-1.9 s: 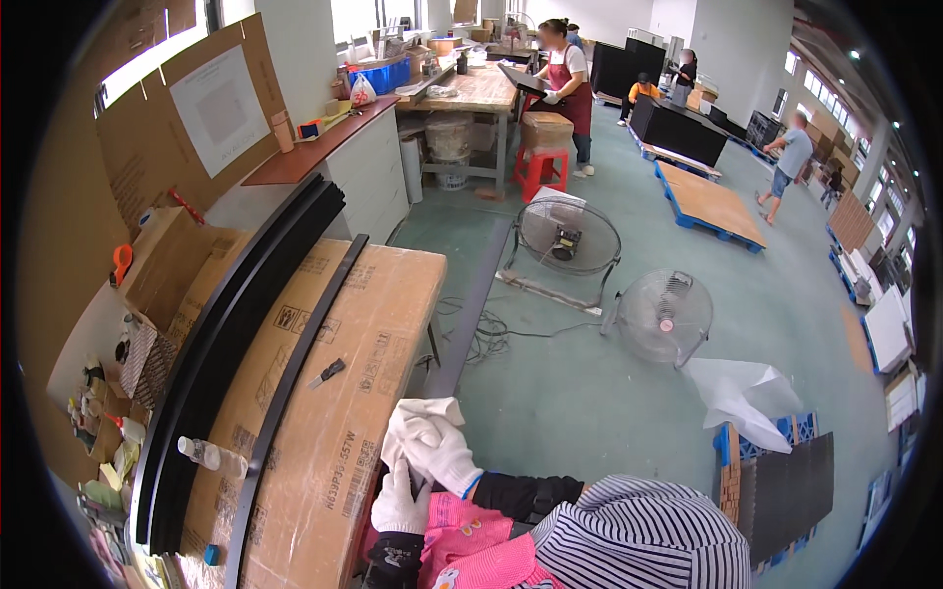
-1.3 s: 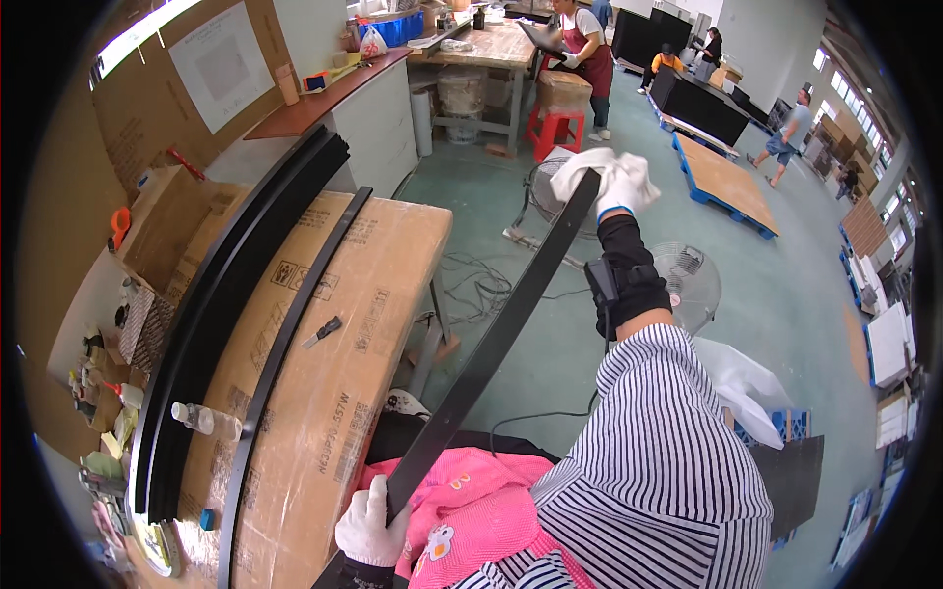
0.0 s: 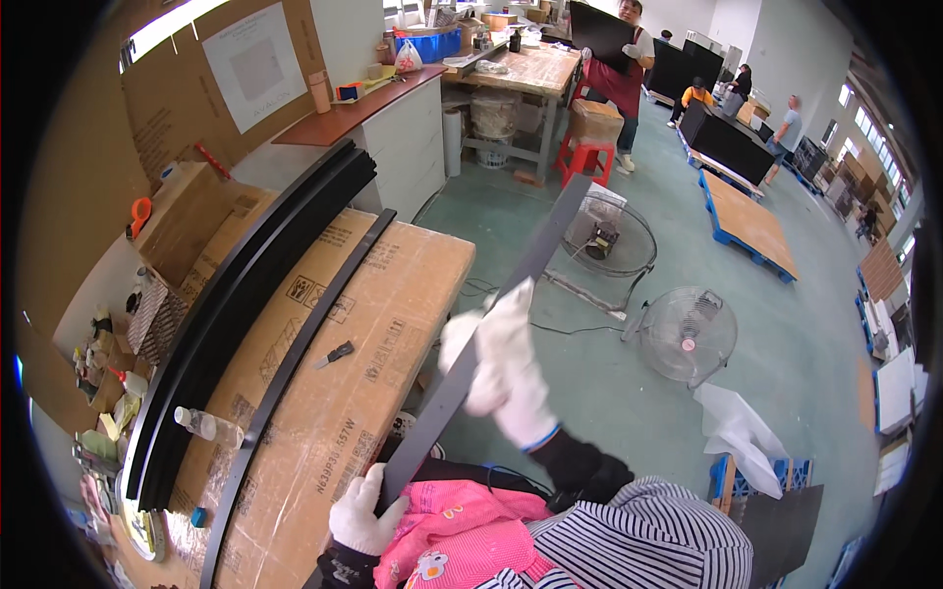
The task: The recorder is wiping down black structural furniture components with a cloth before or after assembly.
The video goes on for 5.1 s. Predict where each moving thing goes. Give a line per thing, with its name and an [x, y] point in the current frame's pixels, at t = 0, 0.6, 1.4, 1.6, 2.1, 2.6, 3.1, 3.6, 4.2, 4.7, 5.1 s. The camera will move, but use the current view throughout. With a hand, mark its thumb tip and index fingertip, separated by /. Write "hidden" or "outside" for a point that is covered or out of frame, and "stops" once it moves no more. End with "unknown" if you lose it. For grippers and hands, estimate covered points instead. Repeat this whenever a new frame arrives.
long black strip: [458, 377] [497, 410] [503, 375] [503, 370] [526, 356] [521, 273] [522, 356] [475, 365] [506, 331] [485, 254] [566, 346]
white wiping cloth: [479, 346] [587, 240] [563, 257] [543, 286] [581, 263] [447, 397] [607, 201] [530, 221] [575, 186] [449, 335] [670, 105]
left hand: [408, 504]/[382, 467] [391, 553]/[373, 519] [423, 513]/[409, 475] [429, 494]/[416, 455] [388, 541]/[374, 524] [426, 485]/[401, 471] [352, 586]/[337, 580] [379, 553]/[367, 549] [410, 558]/[399, 544] [400, 509]/[381, 500] outside
right hand: [532, 345]/[509, 331] [611, 224]/[613, 222] [566, 258]/[568, 241] [538, 300]/[542, 285] [584, 265]/[585, 252] [437, 415]/[438, 403] [616, 194]/[616, 183] [533, 225]/[532, 206] [577, 185]/[564, 169] [457, 351]/[464, 320] [680, 98]/[670, 84]

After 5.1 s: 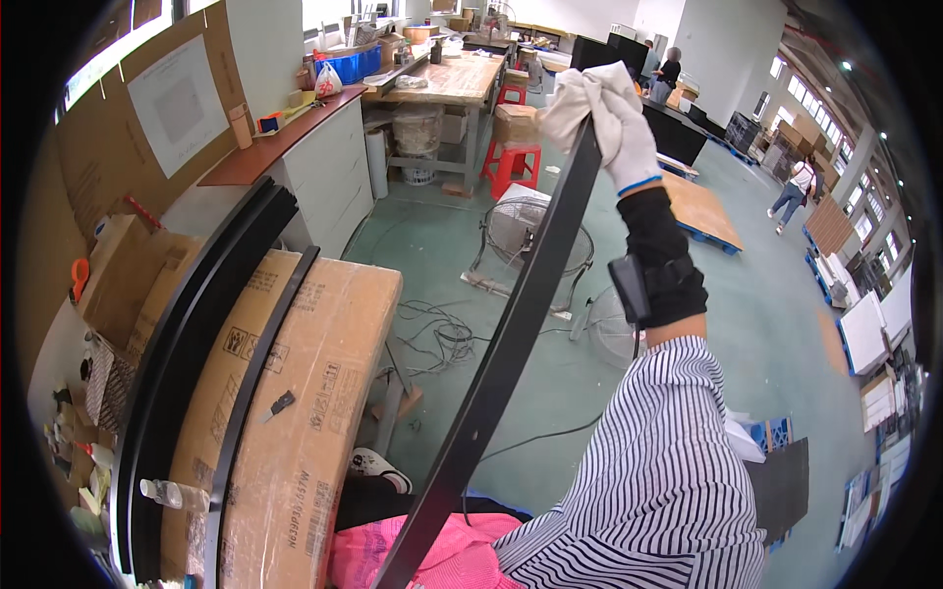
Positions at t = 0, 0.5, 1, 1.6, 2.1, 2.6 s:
long black strip: [508, 361] [455, 360] [367, 261] [123, 547] [217, 511] [276, 482]
white wiping cloth: [585, 100] [485, 214] [344, 436] [295, 524] [396, 493] [435, 333]
left hand: outside outside [370, 512]/[347, 509] [139, 567]/[180, 534] unknown
right hand: [595, 91]/[584, 78] [489, 215]/[486, 204] [329, 488]/[323, 465] [337, 536]/[308, 517] [442, 495]/[428, 490] [440, 370]/[430, 362]

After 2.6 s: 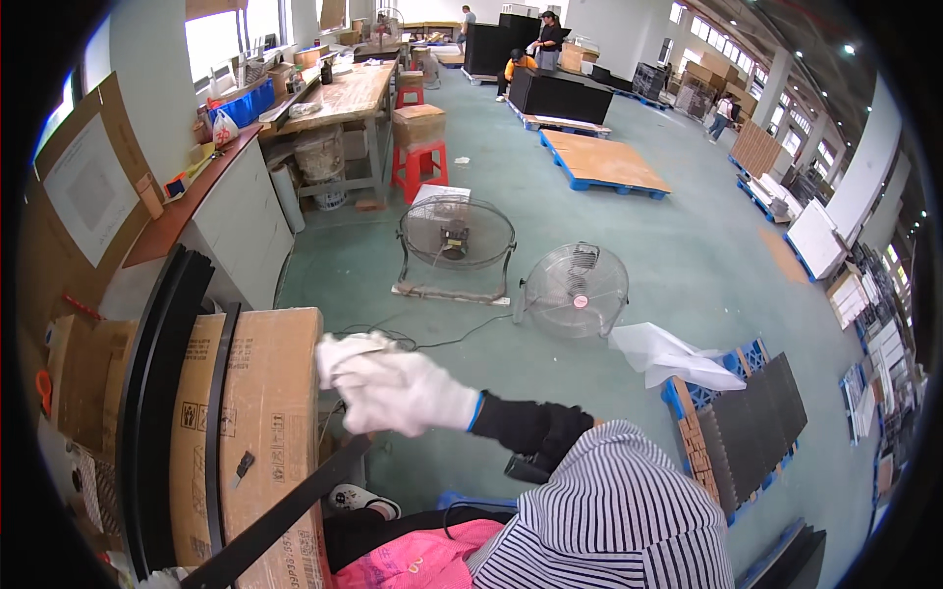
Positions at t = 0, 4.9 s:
long black strip: [258, 539] [332, 532]
white wiping cloth: [354, 362] [497, 373]
right hand: [368, 397]/[357, 391] [497, 327]/[492, 312]

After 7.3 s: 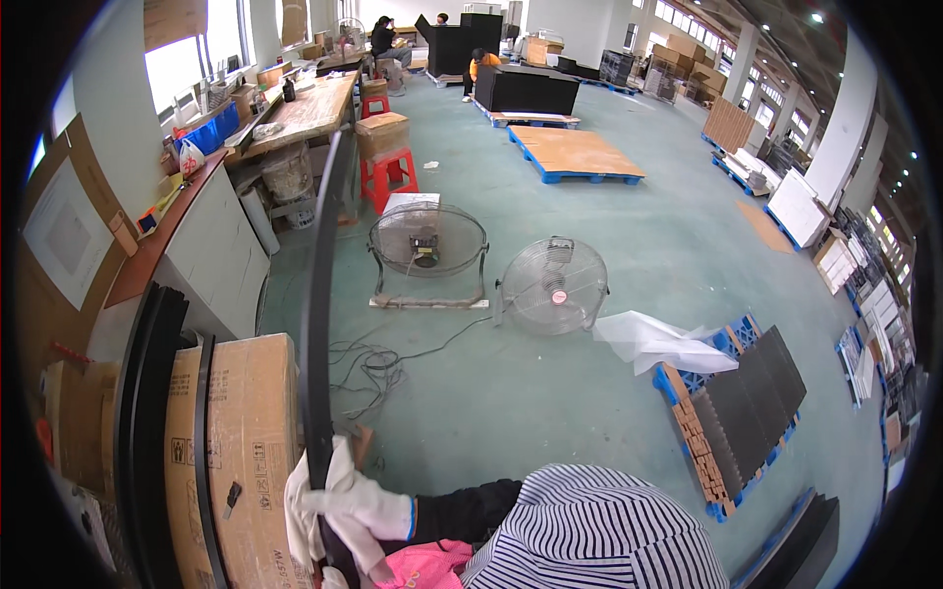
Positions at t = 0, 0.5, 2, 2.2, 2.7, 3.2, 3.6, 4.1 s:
long black strip: [315, 390] [414, 433] [297, 392] [313, 439] [371, 465] [327, 521] [326, 559] outside
white wiping cloth: [317, 508] [429, 281] [337, 473] outside [306, 331] [360, 432] [389, 587] [356, 557]
left hand: [280, 542]/[314, 542] [277, 561]/[315, 560] [332, 581]/outside [342, 582]/outside outside outside outside outside
right hand: [309, 495]/[304, 477] [439, 234]/[433, 243] [328, 491]/[323, 481] outside/[356, 584] [302, 285]/[302, 262] [351, 412]/[327, 403] outside [302, 535]/[319, 556]

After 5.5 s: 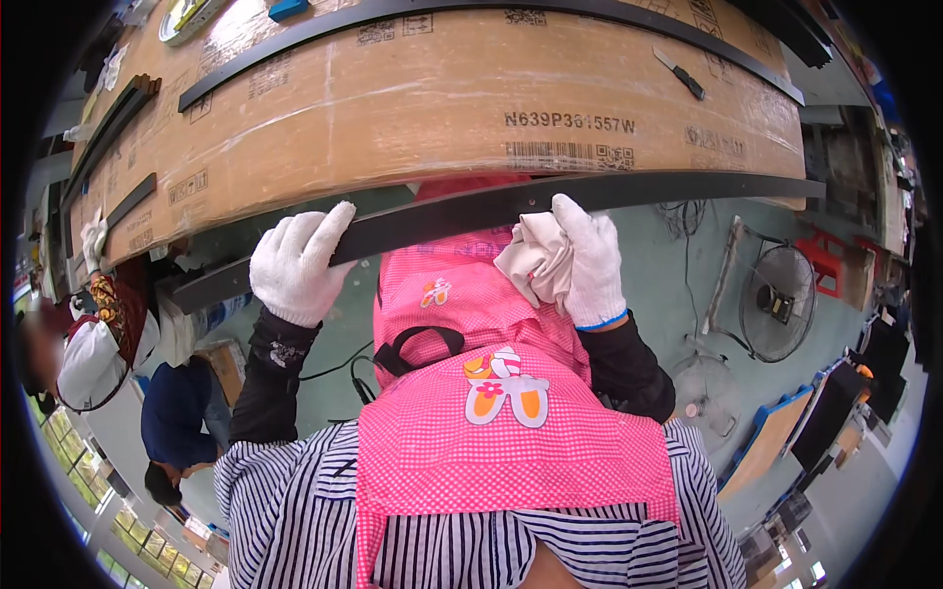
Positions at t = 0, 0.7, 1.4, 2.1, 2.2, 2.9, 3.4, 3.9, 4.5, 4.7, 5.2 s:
long black strip: [486, 208] [488, 206] [485, 206] [535, 202] [530, 207] [487, 208] [486, 230] [505, 206] [591, 169] [577, 92] outside
white wiping cloth: [536, 258] [534, 258] [536, 260] [526, 259] [535, 265] [570, 259] [550, 263] [529, 253] [575, 219] [622, 144] [650, 86]
left hand: [340, 259]/[346, 204] [329, 262]/[337, 204] [329, 257]/[336, 205] [327, 264]/[335, 222] [335, 262]/[341, 219] [381, 257]/[364, 220] [370, 269]/[355, 298] [363, 279]/[346, 244] [330, 294]/[322, 256] [298, 238]/[275, 183] [240, 10]/outside
right hand: [561, 205]/[531, 219] [561, 205]/[532, 223] [564, 216]/[550, 227] [531, 216]/[527, 247] [541, 226]/[534, 259] [586, 218]/[568, 174] [584, 196]/[563, 233] [549, 192]/[533, 206] [605, 151]/[583, 167] [655, 67]/[634, 87] [685, 9]/[654, 11]

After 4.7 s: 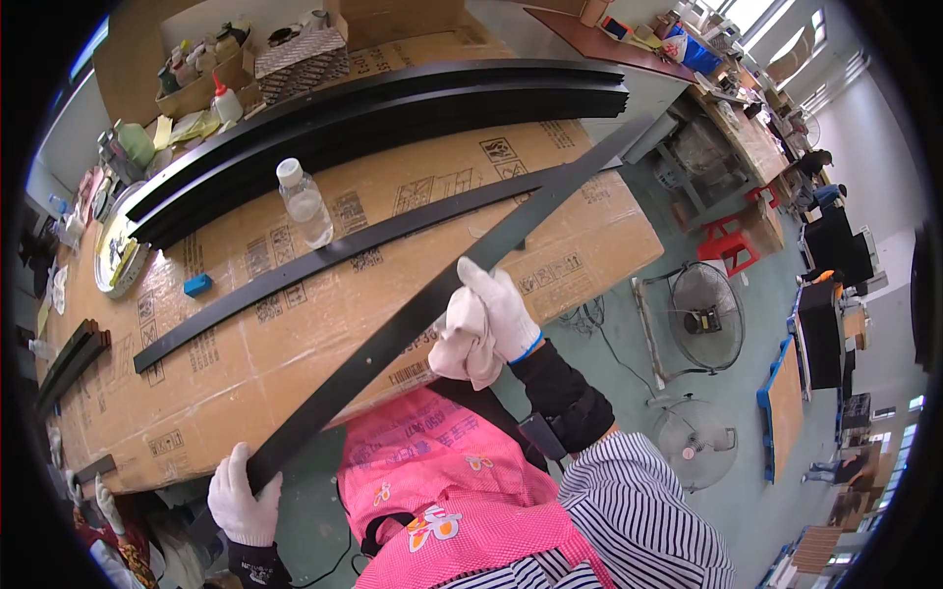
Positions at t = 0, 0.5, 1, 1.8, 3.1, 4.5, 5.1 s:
long black strip: [420, 312] [323, 178] [335, 122] [368, 102] [368, 102] hidden hidden
long black strip: [354, 244] [354, 244] [354, 244] [378, 282] [457, 340] [452, 331] [401, 341]
white wiping cloth: [464, 339] [469, 276] [463, 325] [452, 312] [639, 253] [575, 280] [417, 298]
left hand: [273, 481]/[243, 447] [170, 313]/[155, 268] [194, 200]/[187, 176] [288, 349]/[273, 318] [294, 427]/[267, 376] [293, 415]/[271, 367] [562, 445]/[561, 431]
right hand: [464, 264]/[456, 288] [471, 188]/[451, 205] [481, 300]/[471, 294] [437, 316]/[444, 302] [653, 237]/[658, 237] [566, 273]/[573, 263] [411, 309]/[420, 296]

